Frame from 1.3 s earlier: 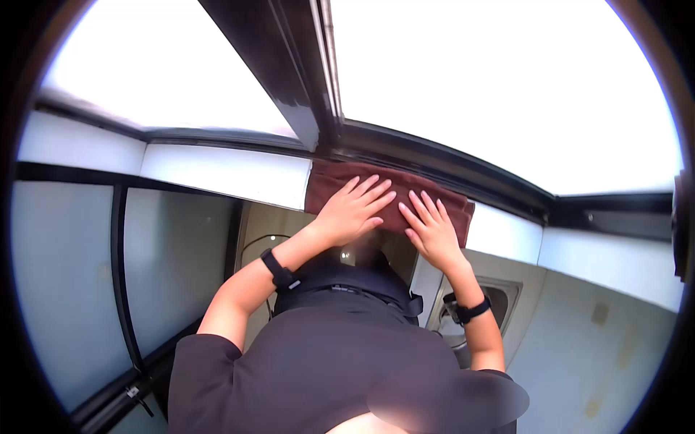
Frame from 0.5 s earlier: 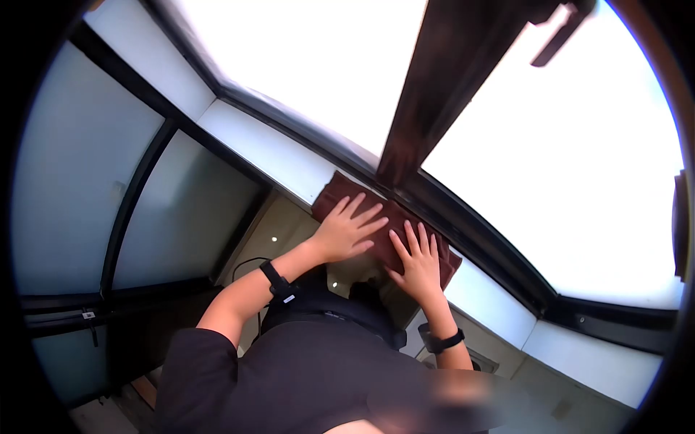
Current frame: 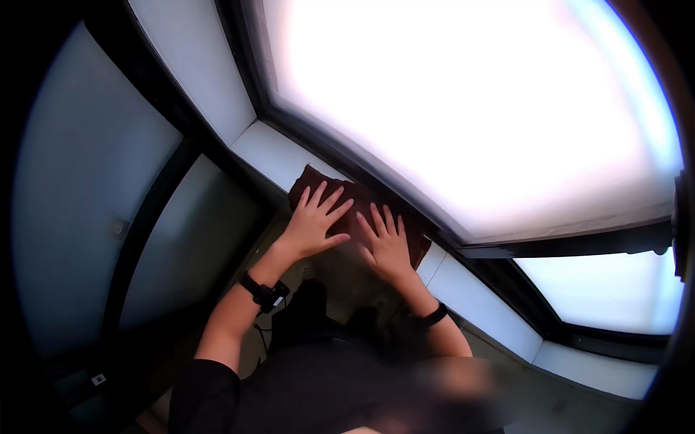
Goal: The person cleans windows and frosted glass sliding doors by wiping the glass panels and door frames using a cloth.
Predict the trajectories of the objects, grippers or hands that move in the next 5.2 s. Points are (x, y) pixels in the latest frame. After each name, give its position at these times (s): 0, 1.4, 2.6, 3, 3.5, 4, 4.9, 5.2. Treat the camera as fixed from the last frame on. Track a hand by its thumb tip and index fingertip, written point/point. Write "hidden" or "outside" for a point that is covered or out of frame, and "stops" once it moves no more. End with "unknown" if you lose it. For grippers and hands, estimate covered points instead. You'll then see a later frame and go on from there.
brown cloth: (358, 215) (573, 218) (675, 189) (661, 184) (675, 216) (633, 228) hidden hidden
left hand: (347, 233)/(349, 193) (558, 175)/(609, 193) unknown
right hand: (357, 238)/(358, 207) (585, 243)/(607, 234) unknown

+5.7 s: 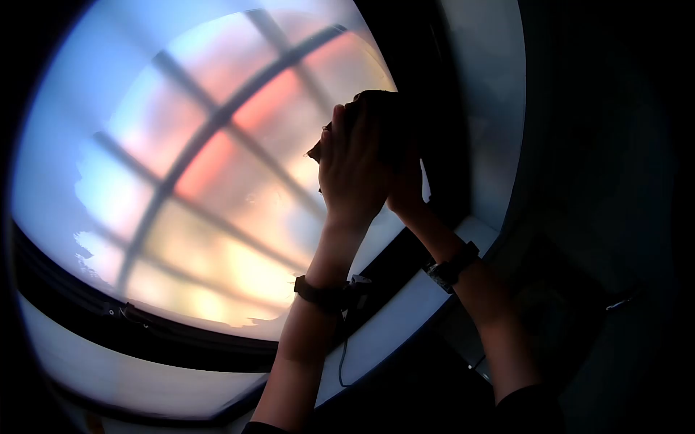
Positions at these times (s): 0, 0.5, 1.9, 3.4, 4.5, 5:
brown cloth: (375, 125) (378, 137) (340, 195) (348, 159) (301, 222) (380, 186)
black-framed frosted sliding window pane: (223, 125) (253, 84) (210, 140) (276, 111) (281, 188) (281, 188)
left hand: (388, 139)/(385, 100) (349, 166)/(348, 131) (361, 207)/(329, 186) (345, 184)/(332, 148) (331, 230)/(279, 230) (392, 193)/(388, 168)
right hand: (368, 144)/(400, 108) (365, 168)/(383, 129) (357, 216)/(343, 176) (348, 157)/(355, 127) (307, 246)/(274, 241) (393, 180)/(399, 155)

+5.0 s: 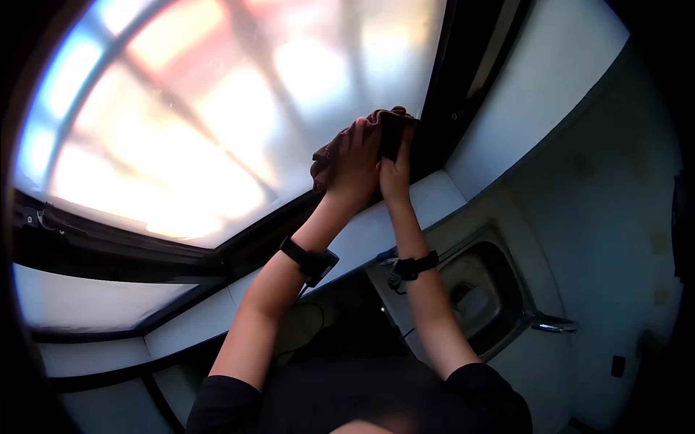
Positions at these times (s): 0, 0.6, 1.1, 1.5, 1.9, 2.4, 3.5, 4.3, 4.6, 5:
brown cloth: (366, 141) (254, 280) (194, 265) (120, 340) (114, 357) (107, 373) (134, 418) outside hidden hidden
left hand: (377, 155)/(385, 123) (261, 286)/(239, 273) (191, 273)/(188, 259) (131, 355)/(126, 346) (117, 377)/(120, 374) (90, 377)/(91, 376) (142, 432)/(140, 432) unknown
right hand: (386, 140)/(403, 113) (266, 270)/(252, 272) (188, 261)/(190, 259) (118, 342)/(114, 333) (112, 339)/(108, 339) (124, 364)/(124, 361) (93, 377)/(93, 378) outside unknown

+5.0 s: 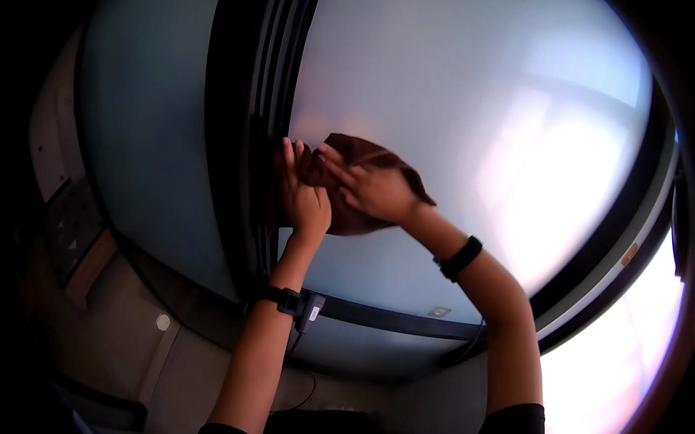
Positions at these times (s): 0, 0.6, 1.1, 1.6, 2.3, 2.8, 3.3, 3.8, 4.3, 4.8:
brown cloth: (342, 184) (340, 134) (476, 40) (515, 97) (490, 105) (463, 92) (440, 106) (415, 119) (469, 61) (445, 66)
black-framed frosted glass door with handle: (152, 152) (152, 152) (152, 152) (253, 6) outside hidden hidden hidden hidden hidden
left hand: (325, 162)/(307, 131) (318, 168)/(294, 143) (428, 58)/(427, 26) (498, 98)/(494, 58) (471, 113)/(470, 58) (442, 102)/(438, 52) (404, 78)/(393, 43) (384, 99)/(375, 58) (438, 29)/outside (416, 53)/(407, 13)
right hand: (352, 179)/(330, 143) (320, 143)/(314, 94) (488, 37)/outside (507, 87)/(506, 54) (484, 99)/(493, 59) (470, 106)/(479, 65) (457, 128)/(453, 91) (425, 135)/(429, 104) (479, 68)/(485, 45) (449, 71)/(444, 40)

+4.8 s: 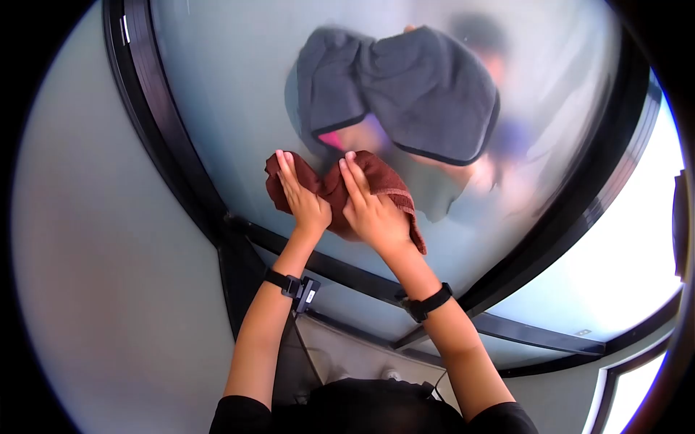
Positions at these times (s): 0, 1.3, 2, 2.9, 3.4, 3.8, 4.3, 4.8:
brown cloth: (339, 195) (329, 197) (332, 191) (312, 235) (397, 195) (419, 225) (392, 241) (393, 250)
left hand: (314, 178)/(283, 150) (291, 167)/(258, 148) (318, 164)/(298, 129) (291, 212)/(269, 196) (359, 196)/(343, 166) (398, 242)/(387, 211) (377, 258)/(371, 230) (379, 269)/(374, 235)
right hand: (359, 197)/(349, 159) (343, 191)/(337, 159) (370, 206)/(367, 173) (354, 262)/(346, 225) (447, 194)/(449, 165) (445, 233)/(437, 204) (412, 251)/(410, 227) (413, 257)/(410, 240)

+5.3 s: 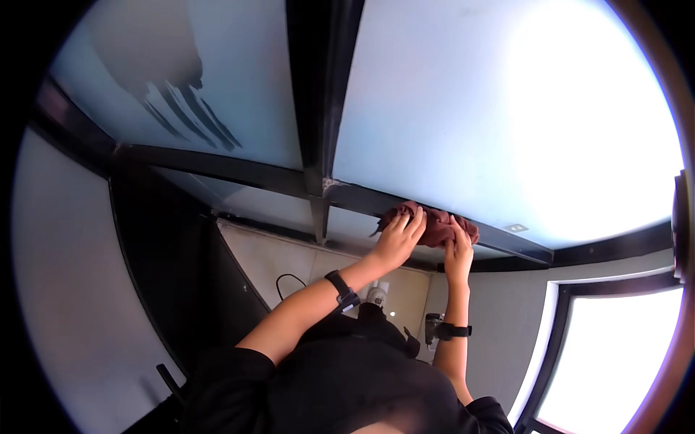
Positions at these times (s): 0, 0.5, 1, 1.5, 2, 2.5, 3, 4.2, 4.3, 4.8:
brown cloth: (431, 226) (412, 211) (497, 229) (525, 233) (540, 240) (487, 243) (436, 285) (365, 247) (371, 247) (392, 237)
black-framed frosted glass door with handle: (76, 266) (76, 266) (76, 266) (76, 266) (76, 266) (76, 266) (76, 266) (359, 107) (373, 107) (402, 82)
left hand: (414, 238)/(424, 213) (378, 219)/(384, 186) (476, 254)/(488, 220) (491, 250)/(506, 227) (525, 256)/(541, 239) (465, 256)/(473, 252) (405, 303)/(423, 292) (327, 208)/(324, 180) (327, 204)/(327, 177) (385, 224)/(379, 194)
right hand: (451, 238)/(450, 222) (433, 228)/(437, 213) (516, 235)/(522, 230) (532, 235)/(536, 232) (555, 241)/(557, 237) (493, 241)/(496, 233) (454, 279)/(453, 264) (400, 223)/(425, 192) (413, 221)/(439, 191) (406, 240)/(433, 203)

